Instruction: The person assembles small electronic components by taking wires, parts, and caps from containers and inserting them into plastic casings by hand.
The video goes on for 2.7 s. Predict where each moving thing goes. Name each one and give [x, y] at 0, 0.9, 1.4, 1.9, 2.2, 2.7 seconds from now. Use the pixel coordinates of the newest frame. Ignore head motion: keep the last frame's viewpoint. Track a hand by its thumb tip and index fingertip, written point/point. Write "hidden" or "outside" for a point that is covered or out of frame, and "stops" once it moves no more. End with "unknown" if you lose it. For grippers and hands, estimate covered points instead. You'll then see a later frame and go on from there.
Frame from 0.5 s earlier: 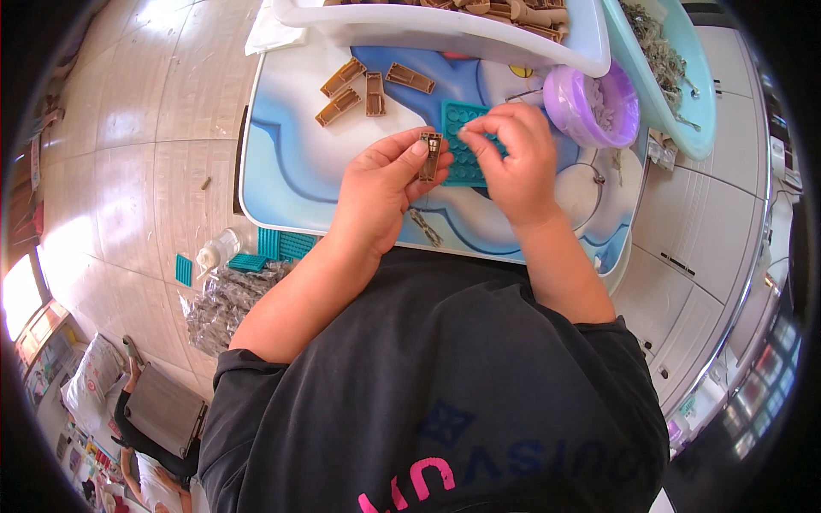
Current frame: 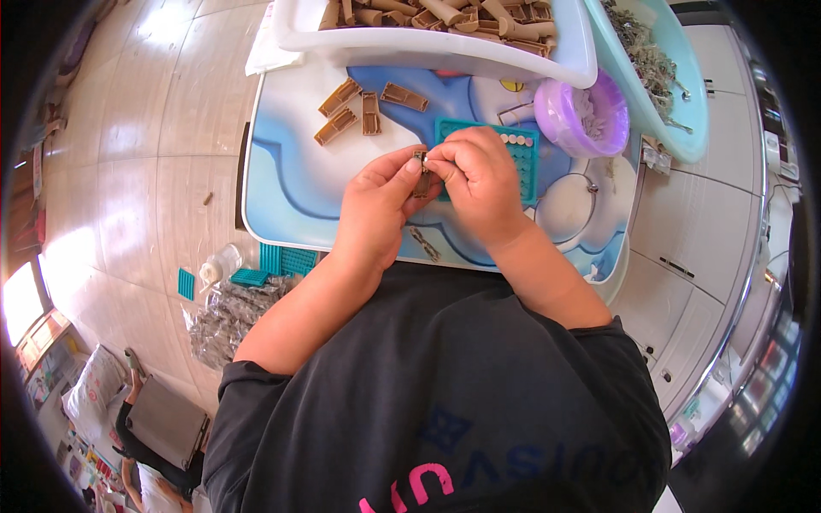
brown plastic casing with attached wire: [422, 177] [415, 177] [425, 200] [449, 217] stops
brown plastic casing cover: hidden hidden [561, 47] [544, 195] [547, 199] [461, 226]
left hand: [415, 159]/[425, 151] [413, 152]/[425, 150] [420, 171]/[428, 169] [450, 189]/[460, 184] [449, 190]/[458, 184] [434, 178]/[465, 187]
right hand: [433, 163]/[439, 156] [511, 33]/[509, 12] [557, 28]/[569, 13] [549, 193]/[558, 181] [537, 215]/[560, 184] [458, 250]/[472, 200]

